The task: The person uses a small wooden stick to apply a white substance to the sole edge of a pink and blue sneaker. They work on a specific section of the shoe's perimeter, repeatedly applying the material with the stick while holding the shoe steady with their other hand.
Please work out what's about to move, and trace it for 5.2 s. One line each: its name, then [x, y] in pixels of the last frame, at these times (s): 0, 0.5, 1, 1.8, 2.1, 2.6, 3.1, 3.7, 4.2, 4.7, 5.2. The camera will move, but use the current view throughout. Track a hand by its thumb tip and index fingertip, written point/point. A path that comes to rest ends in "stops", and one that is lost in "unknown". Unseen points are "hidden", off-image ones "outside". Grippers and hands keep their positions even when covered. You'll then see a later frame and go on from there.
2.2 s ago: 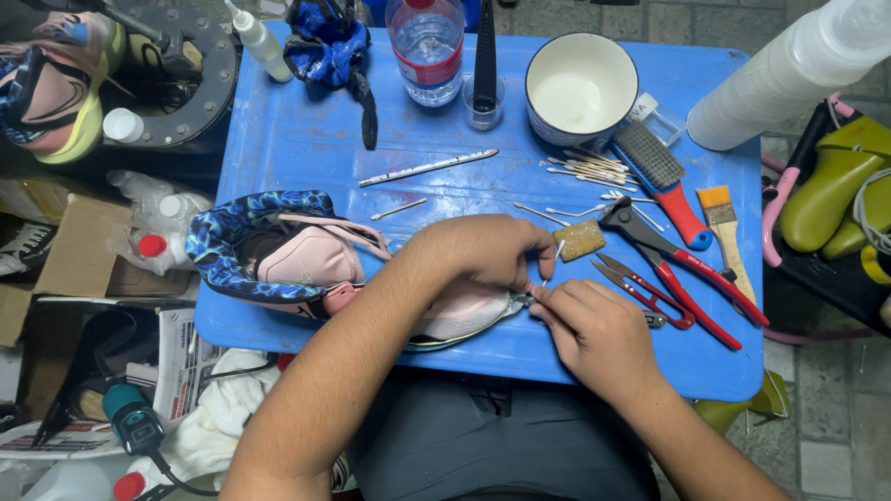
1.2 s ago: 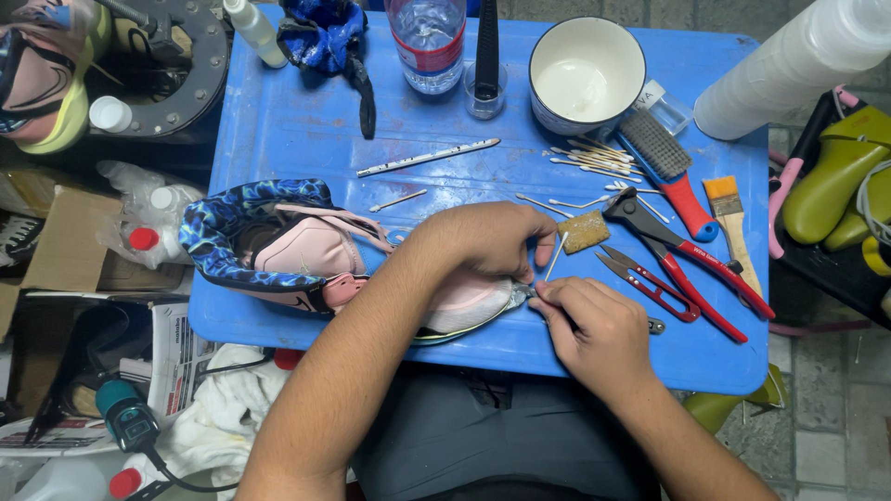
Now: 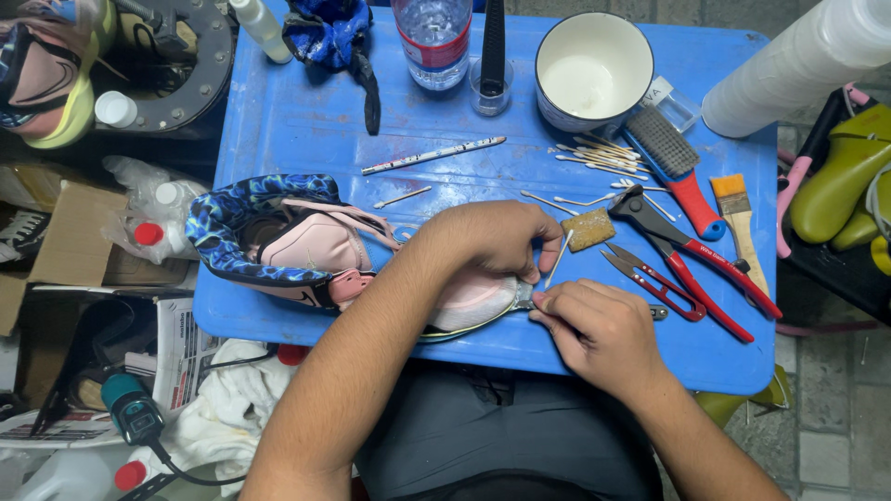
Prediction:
gray metal utility knife: [594, 309] [597, 308] [595, 310] [588, 317] [611, 314] [635, 310] stops
wooden cotton swab: hidden hidden hidden hidden [590, 354] [590, 354] [590, 354] [611, 363] [530, 60] [521, 59] [512, 58]
left hand: [532, 285]/[542, 270] [532, 286]/[543, 269] [532, 288]/[542, 269] [528, 292]/[541, 285] [524, 296]/[537, 293] [526, 307]/[521, 291] [528, 289]/[531, 280] [548, 286]/[523, 267] stops
right hand: [535, 314]/[546, 309] [535, 308]/[547, 303] [536, 315]/[545, 312] [532, 330]/[542, 320] [587, 310]/[596, 293] [599, 308]/[607, 284] [598, 335]/[601, 313] [612, 367]/[621, 354] [566, 68]/[555, 55] [498, 86]/[492, 82] [553, 71]/[540, 60]

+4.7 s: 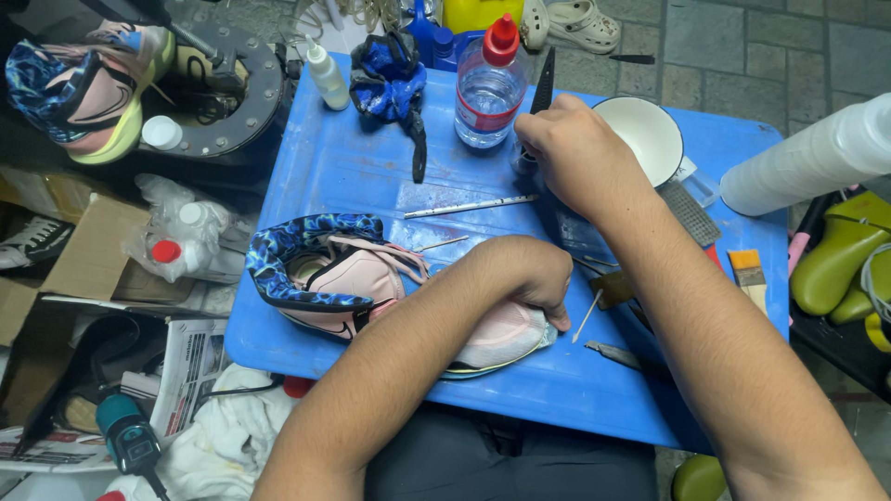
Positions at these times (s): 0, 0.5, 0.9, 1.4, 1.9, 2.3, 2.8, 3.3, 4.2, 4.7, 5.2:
pink and blue sneaker: [395, 296] [388, 299] [380, 295] [377, 295] [379, 296] [389, 297] [395, 302] [381, 298] stops
wooden cotton swab: [580, 139] [575, 139] [574, 337] [569, 340] [575, 335] [567, 154] [581, 230] [595, 311] [565, 347] [634, 302] [634, 302]
right hand: [538, 150]/[534, 147] [599, 148]/[592, 139] [592, 345]/[585, 323] [577, 355]/[569, 334] [594, 343]/[590, 326] [575, 167]/[577, 160] [534, 149]/[532, 148] [618, 317]/[612, 301] [582, 353]/[584, 343] [624, 369]/[632, 338] [593, 358]/[586, 332]

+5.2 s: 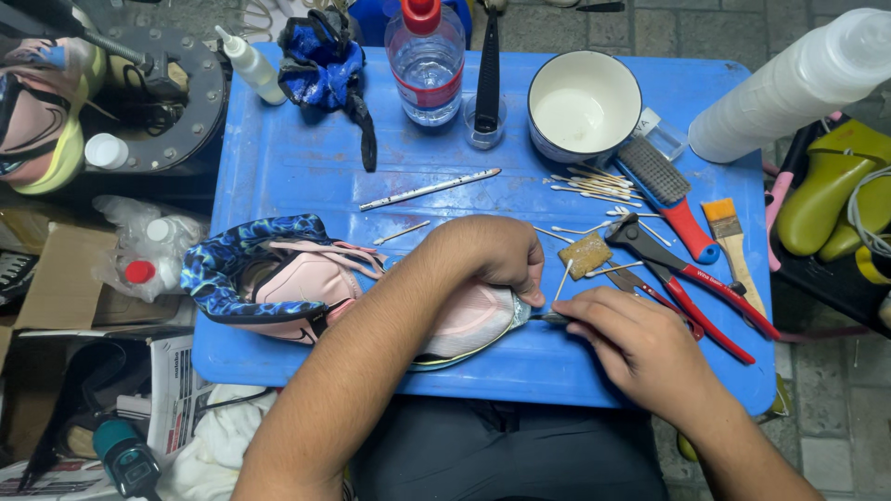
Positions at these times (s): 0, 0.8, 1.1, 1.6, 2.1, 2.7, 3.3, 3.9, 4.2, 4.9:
gray metal utility knife: [608, 323] [595, 302] [595, 292] [595, 301] [596, 305] [597, 305] [591, 320] [590, 308] stops
right hand: [571, 335]/[561, 309] [539, 318]/[546, 302] [538, 315]/[537, 298] [532, 321]/[534, 304] [531, 321]/[543, 308] [532, 318]/[546, 306] [530, 332]/[546, 322] [535, 321]/[541, 308] [553, 333]/[544, 317] [542, 321]/[548, 317]

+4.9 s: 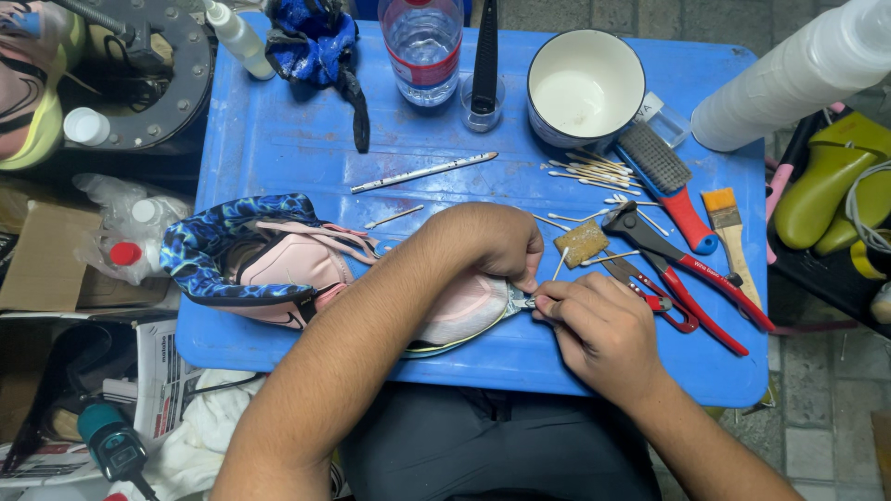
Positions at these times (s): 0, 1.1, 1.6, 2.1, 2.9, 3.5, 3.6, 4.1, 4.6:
gray metal utility knife: [593, 303] [595, 304] [596, 303] [590, 314] [594, 303] [590, 316] [589, 316] [585, 315] [577, 323]
right hand: [541, 312]/[547, 309] [528, 314]/[541, 309] [527, 317]/[544, 314] [530, 319]/[548, 311] [523, 325]/[532, 310] [522, 330]/[534, 319] [522, 325]/[535, 315] [521, 327]/[541, 321] [514, 331]/[534, 325]

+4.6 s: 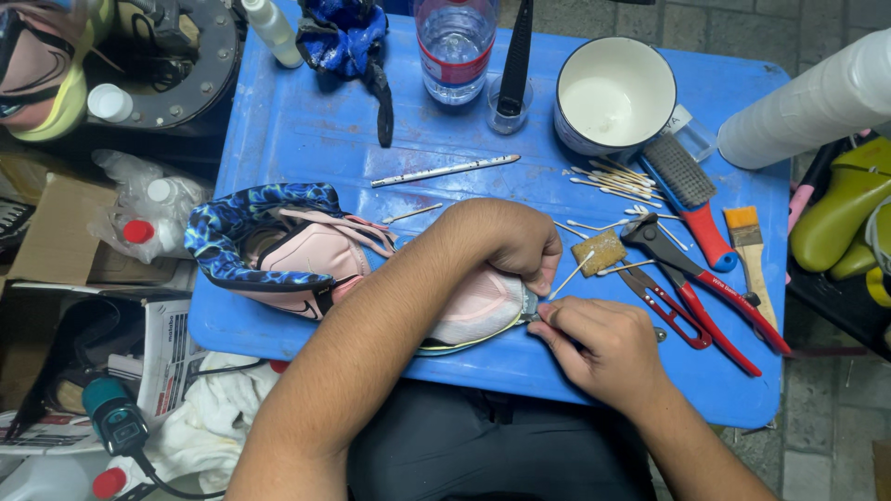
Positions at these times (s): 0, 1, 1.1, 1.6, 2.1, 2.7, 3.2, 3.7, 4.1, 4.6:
gray metal utility knife: [594, 326] [587, 344] [587, 343] [591, 340] [586, 346] [588, 346] [586, 350] [605, 337] [598, 331] [599, 331]
right hand: [530, 329]/[551, 324] [526, 330]/[546, 329] [529, 326]/[548, 327] [535, 323]/[552, 326] [526, 329]/[547, 330] [530, 328]/[547, 327] [527, 334]/[547, 337] [552, 328]/[568, 321] [536, 327]/[554, 320] [535, 327]/[553, 322]

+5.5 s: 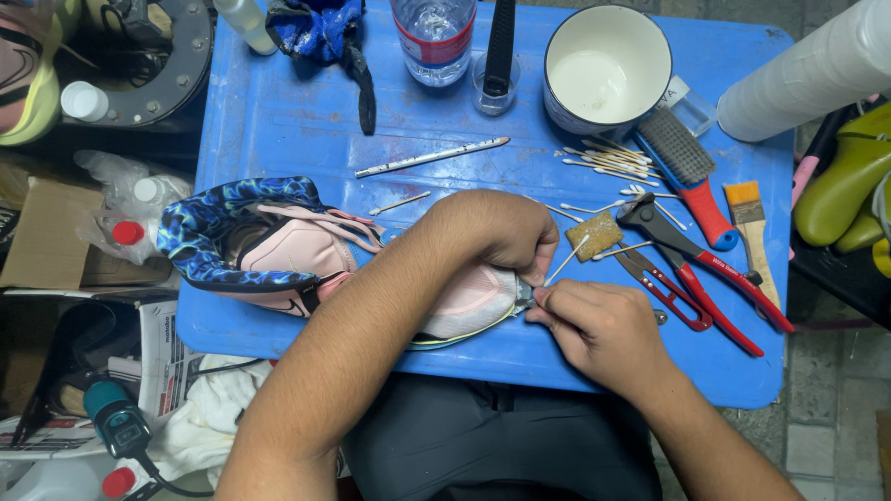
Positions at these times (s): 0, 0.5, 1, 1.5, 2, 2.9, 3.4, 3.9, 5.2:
gray metal utility knife: [593, 309] [595, 307] [597, 310] [599, 314] [593, 312] [588, 322] [581, 343] stops
right hand: [527, 316]/[556, 315] [532, 316]/[551, 311] [533, 323]/[553, 313] [544, 327]/[559, 315] [528, 322]/[547, 312] stops

